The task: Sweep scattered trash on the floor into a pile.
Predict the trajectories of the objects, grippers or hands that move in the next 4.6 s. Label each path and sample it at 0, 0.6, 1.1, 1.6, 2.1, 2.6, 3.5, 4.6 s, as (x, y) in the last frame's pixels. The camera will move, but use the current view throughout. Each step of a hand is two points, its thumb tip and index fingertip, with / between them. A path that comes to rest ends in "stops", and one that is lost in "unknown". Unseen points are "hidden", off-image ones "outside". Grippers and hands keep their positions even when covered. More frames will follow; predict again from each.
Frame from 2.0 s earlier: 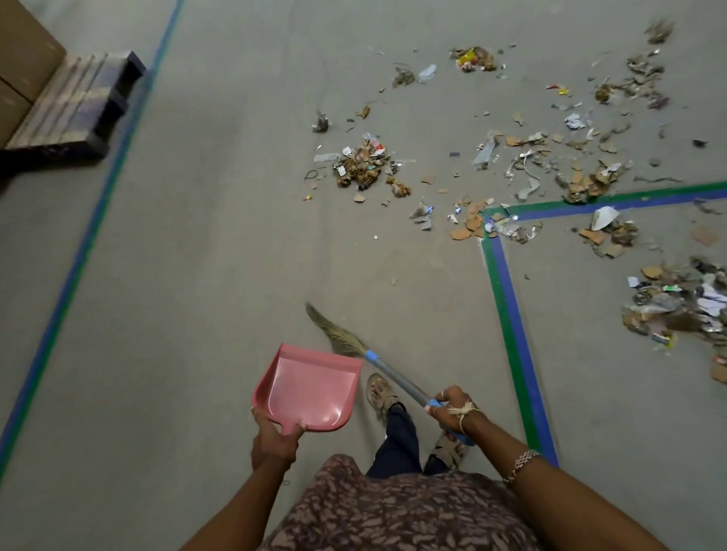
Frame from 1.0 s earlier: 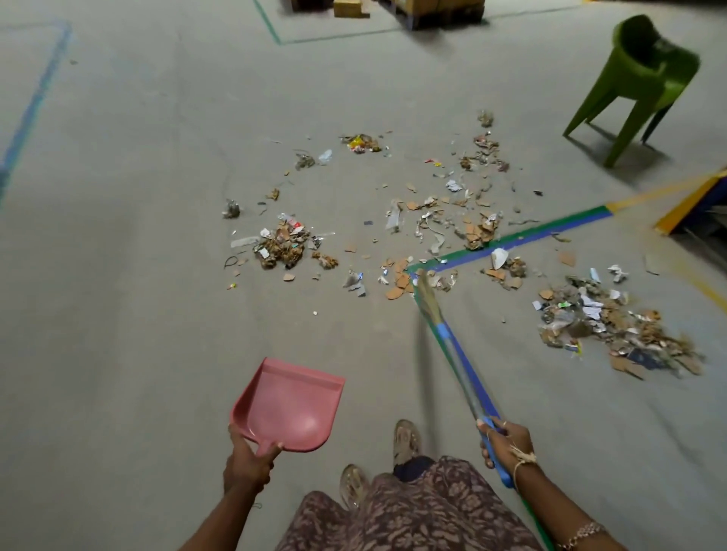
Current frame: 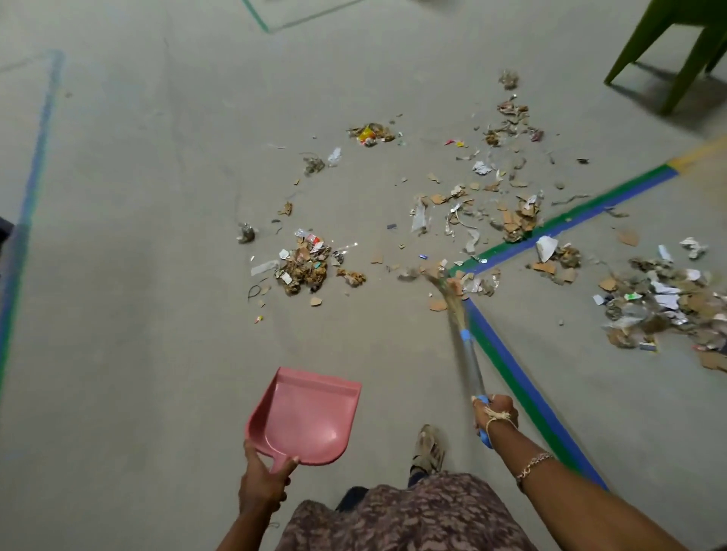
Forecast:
pink plastic dustpan: (304, 417) (312, 353) (317, 310) (322, 299) (321, 282) (363, 272) (398, 245) (446, 217)
grass broom with blue and grey handle: (467, 344) (462, 325) (486, 317) (512, 309) (410, 261) (452, 256) (534, 246) (618, 250)

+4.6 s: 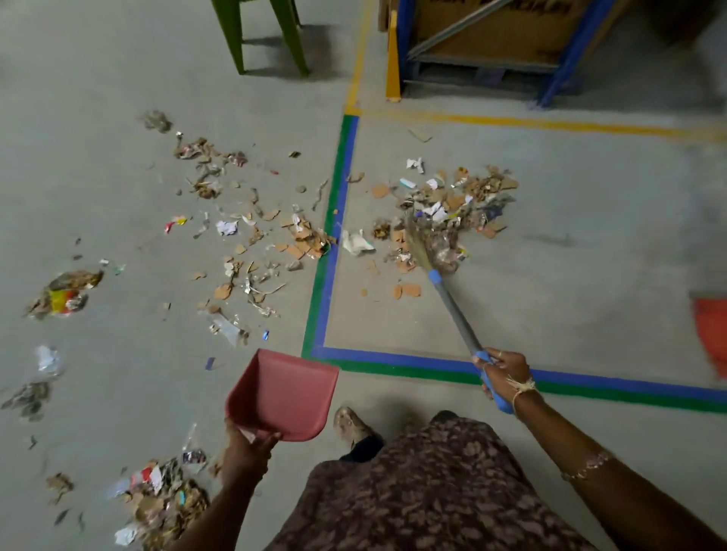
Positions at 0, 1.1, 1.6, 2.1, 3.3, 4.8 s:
pink plastic dustpan: (283, 395) (349, 358) (379, 373) (398, 408) outside outside
grass broom with blue and grey handle: (442, 291) (479, 300) (510, 326) (516, 336) outside outside
left hand: (281, 441)/(237, 417) (346, 401)/(297, 371) (379, 420)/(330, 391) (404, 458)/(347, 430) outside outside
right hand: (476, 363)/(481, 357) (546, 370)/(545, 355) (556, 383)/(562, 386) (588, 404)/(585, 389) outside outside

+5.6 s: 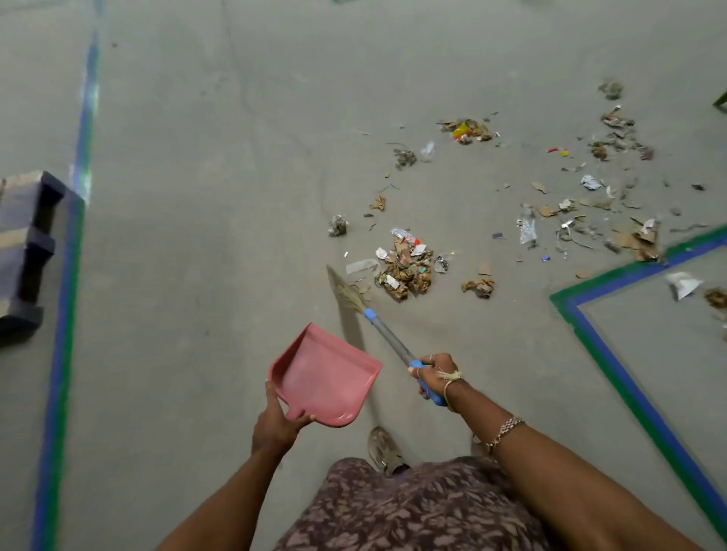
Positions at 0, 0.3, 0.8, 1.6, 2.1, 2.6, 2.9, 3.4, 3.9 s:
pink plastic dustpan: (325, 376) (307, 380) (330, 369) (359, 329) (367, 302) (370, 282) (358, 276) (364, 270) (402, 279)
grass broom with blue and grey handle: (377, 324) (398, 327) (507, 334) (421, 271) (465, 258) (522, 270) (461, 269) (520, 300) (564, 296)
red and white wrapper: (407, 237) (407, 237) (407, 237) (407, 237) (449, 197) (418, 229) stops
left hand: (314, 413)/(267, 382) (299, 426)/(248, 397) (319, 413)/(272, 373) (347, 367)/(302, 327) (357, 335)/(311, 298) (350, 303)/(325, 266) (336, 296)/(315, 258) (339, 294)/(324, 253) (378, 297)/(360, 254)
right hand: (412, 375)/(417, 371) (406, 368)/(414, 367) (479, 363)/(489, 374) (445, 324)/(452, 318) (462, 297)/(466, 306) (499, 324)/(513, 330) (461, 325)/(472, 327) (500, 341)/(500, 345) (534, 365)/(552, 370)

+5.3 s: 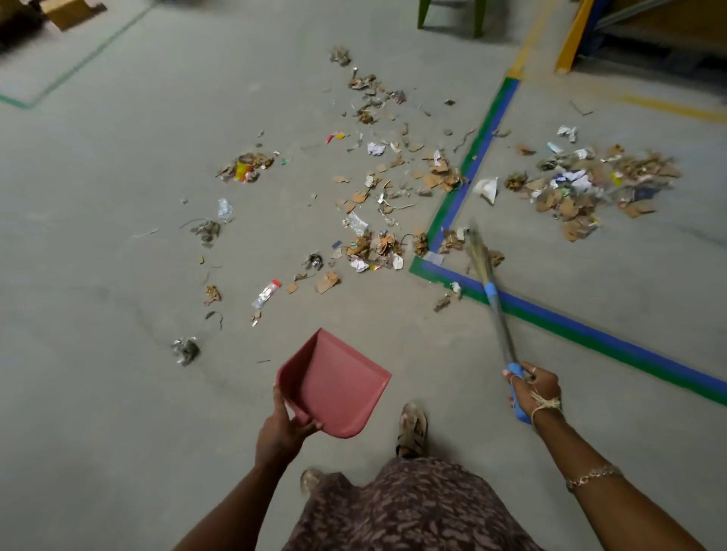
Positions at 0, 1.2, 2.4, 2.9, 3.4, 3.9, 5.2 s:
pink plastic dustpan: (333, 384) (338, 386) outside (11, 536) (33, 466) (37, 450) (21, 438)
grass broom with blue and grey handle: (494, 304) (535, 303) (87, 428) (47, 428) (157, 368) (162, 398) (163, 327)
crumpled grey foil ball: (185, 350) (185, 350) (185, 350) (185, 350) (110, 321) hidden hidden
red and white wrapper: (267, 293) (267, 293) (267, 293) (267, 293) (267, 293) (119, 314) (178, 285)
left hand: (323, 427)/(274, 386) (327, 428)/(279, 384) outside outside (14, 513)/outside (6, 496)/outside outside
right hand: (506, 376)/(516, 370) (530, 364)/(543, 364) (139, 482)/(155, 461) (90, 455)/(95, 443) (172, 428)/(191, 424) (152, 475)/(143, 494) (158, 375)/(175, 359)

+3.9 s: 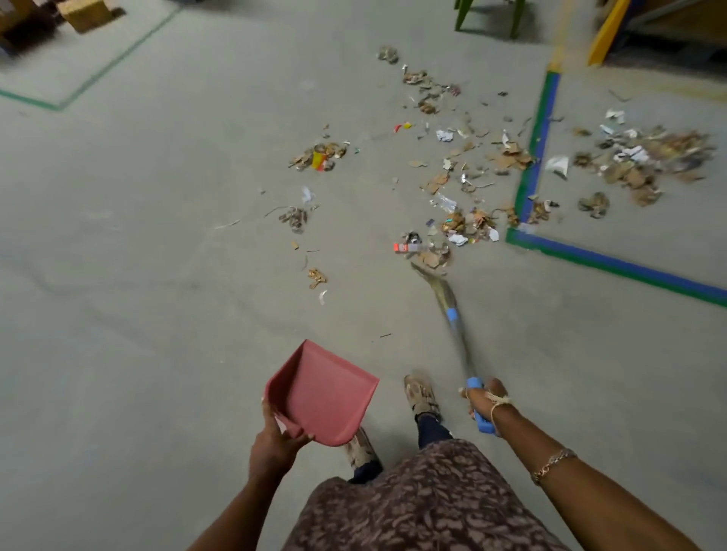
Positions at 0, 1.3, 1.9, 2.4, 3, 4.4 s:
pink plastic dustpan: (321, 393) (316, 378) (342, 324) (314, 315) (317, 268) (257, 217)
grass broom with blue and grey handle: (454, 325) (405, 271) (432, 231) (383, 283) (465, 199) (367, 166)
red and white wrapper: (407, 248) (418, 229) hidden hidden hidden hidden
left hand: (314, 437)/(264, 400) (319, 428)/(256, 403) (344, 363)/(287, 337) (313, 350)/(267, 330) (308, 296)/(274, 271) (249, 238)/(210, 221)
right hand: (465, 396)/(475, 410) (419, 313)/(418, 301) (464, 292)/(457, 277) (424, 314)/(418, 313) (459, 266)/(459, 258) (369, 208)/(365, 204)

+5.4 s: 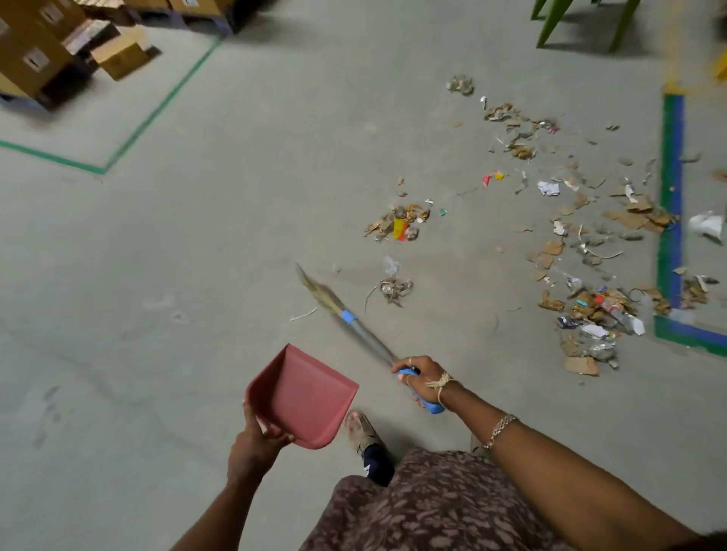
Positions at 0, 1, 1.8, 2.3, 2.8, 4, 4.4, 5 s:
pink plastic dustpan: (301, 396) (304, 352) (340, 325) (372, 296) (380, 257) (330, 208) (332, 194) (318, 184)
grass broom with blue and grey handle: (358, 326) (467, 316) (397, 269) (487, 240) (529, 202) (477, 171) (452, 145) (388, 145)
yellow and red wrapper: (400, 228) (400, 228) (400, 228) (458, 174) (490, 154) (486, 137) (497, 136) (497, 136)
left hand: (294, 437)/(246, 400) (287, 386)/(257, 343) (327, 356)/(292, 318) (363, 326)/(322, 292) (366, 285)/(337, 247) (312, 224)/(294, 199) (311, 210)/(298, 184) (301, 199)/(278, 177)
right hand: (405, 377)/(397, 375) (453, 366)/(447, 362) (416, 333)/(411, 329) (479, 294)/(472, 291) (508, 286)/(507, 276) (447, 219)/(448, 215) (429, 211)/(430, 202) (393, 182)/(391, 178)

